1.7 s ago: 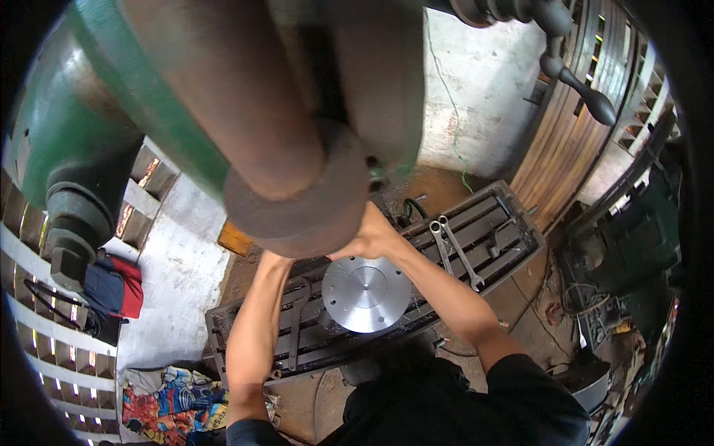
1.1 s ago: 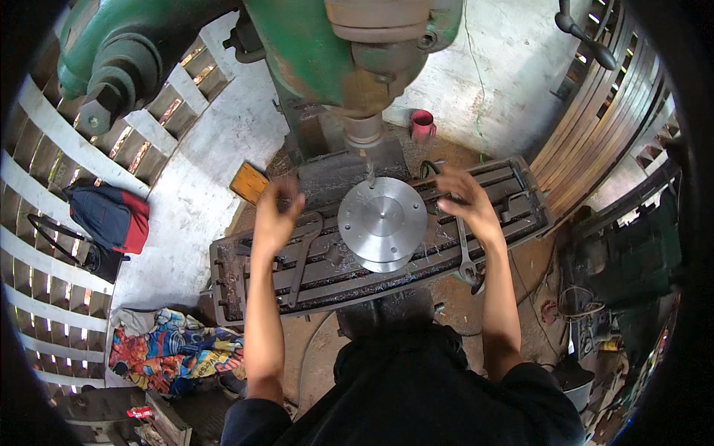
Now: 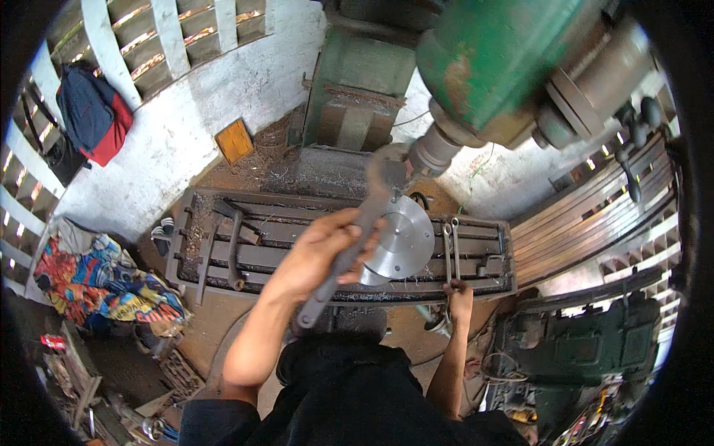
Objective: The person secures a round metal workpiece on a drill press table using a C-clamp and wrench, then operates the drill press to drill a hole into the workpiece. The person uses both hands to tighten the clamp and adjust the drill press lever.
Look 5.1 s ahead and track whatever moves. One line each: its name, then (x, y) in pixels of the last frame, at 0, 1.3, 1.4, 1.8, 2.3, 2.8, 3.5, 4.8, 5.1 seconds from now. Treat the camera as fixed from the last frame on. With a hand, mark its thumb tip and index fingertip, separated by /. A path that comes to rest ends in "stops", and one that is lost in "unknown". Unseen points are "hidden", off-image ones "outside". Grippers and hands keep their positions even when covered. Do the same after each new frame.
dark hook spanner: (353, 243) (434, 223) (442, 223) (459, 215) (462, 215) (463, 204) (464, 179) (444, 154) (437, 161)
large silver combination wrench: (456, 256) (489, 272) (495, 274) (524, 284) (432, 337) (465, 313) (493, 252) (472, 166) (471, 165)
steel spindle collet chuck: (430, 155) (431, 154) (432, 153) (432, 153) (445, 155) (441, 155) stops
left hand: (357, 231)/(379, 225) (443, 220)/(447, 199) (451, 219)/(451, 196) (471, 213)/(469, 192) (462, 214)/(475, 218) (468, 211)/(475, 206) (476, 179)/(478, 175) (467, 150)/(470, 145) (478, 167)/(458, 160)
right hand: (446, 287)/(452, 283) (471, 288)/(479, 285) (479, 291)/(485, 288) (513, 304)/(500, 295) (435, 321)/(437, 311) (450, 283)/(447, 286) (477, 272)/(459, 282) (450, 174)/(443, 181) (445, 176)/(443, 177)

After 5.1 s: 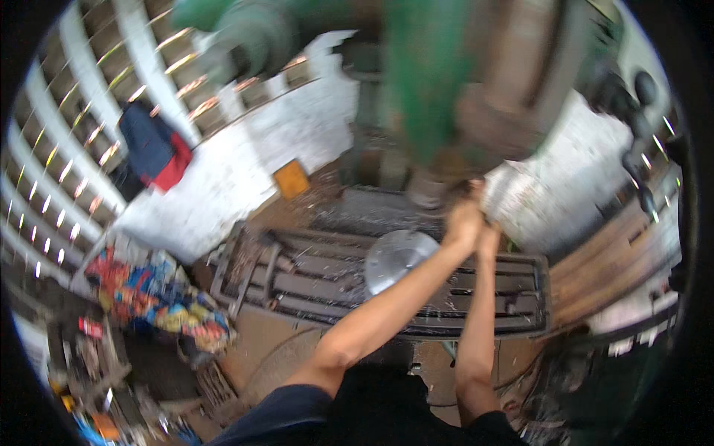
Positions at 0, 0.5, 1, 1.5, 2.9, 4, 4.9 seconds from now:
dark hook spanner: (457, 197) (415, 305) (279, 314) (269, 361) (372, 261) (470, 242) (471, 242)
large silver combination wrench: (495, 198) (492, 275) (500, 266) hidden (461, 296) stops
small steel hammer: hidden hidden hidden hidden (427, 380) (508, 351) (494, 332)
left hand: (496, 200)/(480, 194) (417, 288)/(433, 292) (284, 322)/(299, 327) (260, 331)/(272, 336) (388, 234)/(407, 239) (469, 236)/(475, 229) (463, 239)/(472, 230)
right hand: (474, 212)/(474, 212) (480, 295)/(488, 288) (489, 287)/(499, 284) (338, 302)/(342, 292) (435, 386)/(420, 360) (497, 355)/(501, 333) (481, 308)/(493, 308)

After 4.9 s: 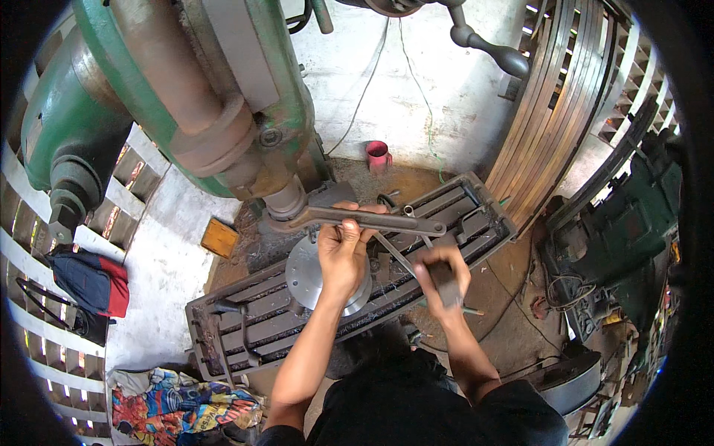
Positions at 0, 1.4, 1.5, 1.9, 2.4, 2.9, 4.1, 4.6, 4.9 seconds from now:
dark hook spanner: (359, 219) (355, 201) (356, 201) (355, 196) (351, 191) (349, 186) (286, 272) (319, 262) (326, 262)
small steel hammer: (444, 280) (452, 289) (441, 231) (479, 285) (415, 195) (456, 237) (474, 303) (464, 301) (455, 309)
steel spindle collet chuck: (286, 201) (289, 205) (287, 205) (287, 204) (293, 204) (300, 199) (289, 198) stops
left hand: (348, 221)/(356, 205) (356, 200)/(361, 187) (355, 198)/(360, 186) (354, 196)/(357, 186) (357, 190)/(359, 181) (355, 182)/(357, 173) (261, 247)/(306, 229) (289, 243)/(332, 226) (297, 247)/(332, 228)
right hand: (416, 266)/(428, 259) (417, 262)/(423, 261) (411, 232)/(417, 235) (427, 263)/(433, 256) (409, 206)/(418, 205) (428, 242)/(429, 239) (446, 307)/(454, 305) (434, 306)/(442, 304) (422, 316)/(433, 307)

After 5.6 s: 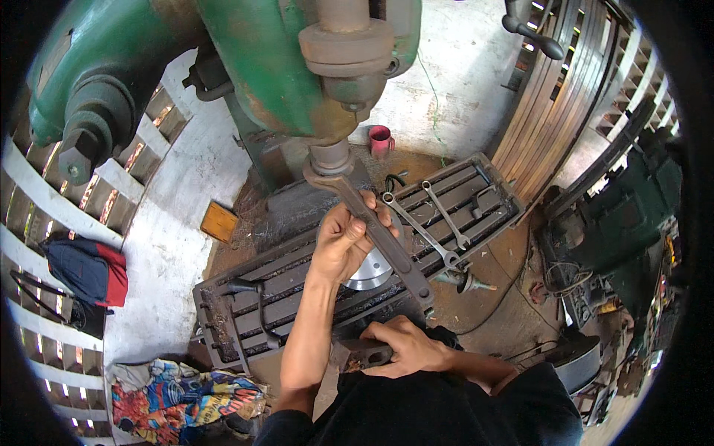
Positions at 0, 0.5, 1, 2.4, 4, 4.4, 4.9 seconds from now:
dark hook spanner: (374, 231) (374, 228) (383, 223) (399, 165) (381, 139) (376, 140) (375, 138)
small steel hammer: (363, 355) (382, 290) (359, 358) (455, 239) (458, 161) (453, 156) (478, 148)
steel spindle collet chuck: (330, 157) (332, 157) (331, 157) (328, 161) (333, 176) stops
left hand: (356, 225)/(373, 203) (358, 224)/(375, 203) (371, 217)/(383, 198) (400, 164)/(401, 156) (383, 138)/(381, 133) (376, 138)/(375, 131) (376, 138)/(371, 130)
right hand: (363, 375)/(364, 343) (358, 306)/(372, 289) (347, 347)/(356, 332) (435, 259)/(440, 248) (436, 165)/(437, 168) (432, 161)/(433, 162) (437, 149)/(436, 130)

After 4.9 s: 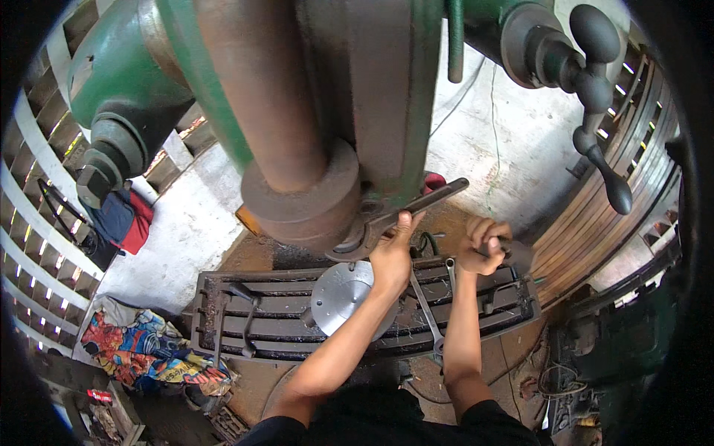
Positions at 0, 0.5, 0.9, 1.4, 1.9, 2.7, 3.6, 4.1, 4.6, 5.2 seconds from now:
dark hook spanner: (404, 212) (396, 197) (397, 273) (403, 274) (405, 266) (378, 305) (267, 308) (270, 320) stops
small steel hammer: (508, 252) (443, 209) (497, 297) (509, 370) (478, 320) (460, 313) (444, 311) stops
steel spindle collet chuck: (349, 239) (352, 242) (349, 229) (353, 222) (350, 223) (343, 229) stops
left hand: (403, 213)/(404, 201) (395, 198)/(401, 190) (392, 265)/(402, 252) (396, 263)/(408, 253) (401, 258)/(411, 248) (372, 286)/(391, 268) (274, 316)/(265, 293) (274, 334)/(273, 329) (273, 334)/(270, 332) (283, 337)/(284, 334)
right hand: (466, 239)/(472, 218) (436, 215)/(433, 210) (490, 291)/(482, 299) (493, 367)/(490, 370) (456, 313)/(461, 317) (448, 316)/(458, 312) (443, 314)/(455, 305) (411, 169)/(415, 163) (388, 69)/(379, 61) (388, 58)/(384, 68)

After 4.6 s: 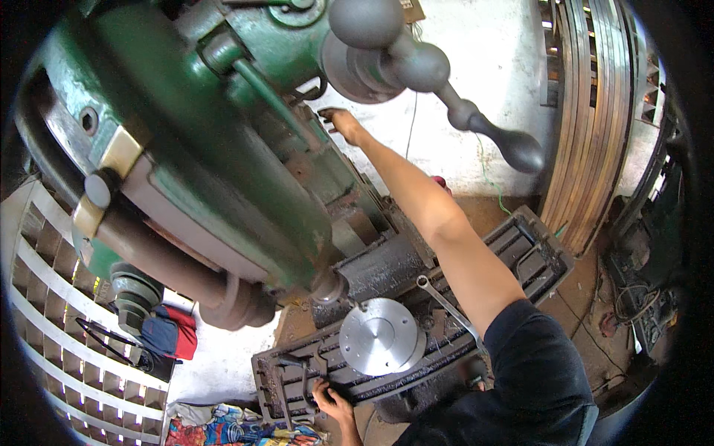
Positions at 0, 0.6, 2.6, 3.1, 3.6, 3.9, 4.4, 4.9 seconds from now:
black ball crank feed handle: (446, 95) (446, 95) hidden (511, 37) (512, 22) (427, 53) (439, 54) (428, 58)
left hand: (330, 387)/(328, 386) (340, 387)/(340, 383) (344, 391)/(340, 382) (343, 390)/(339, 381) (342, 390)/(337, 380) (344, 387)/(338, 378) (340, 388)/(335, 379) (338, 384)/(333, 377)

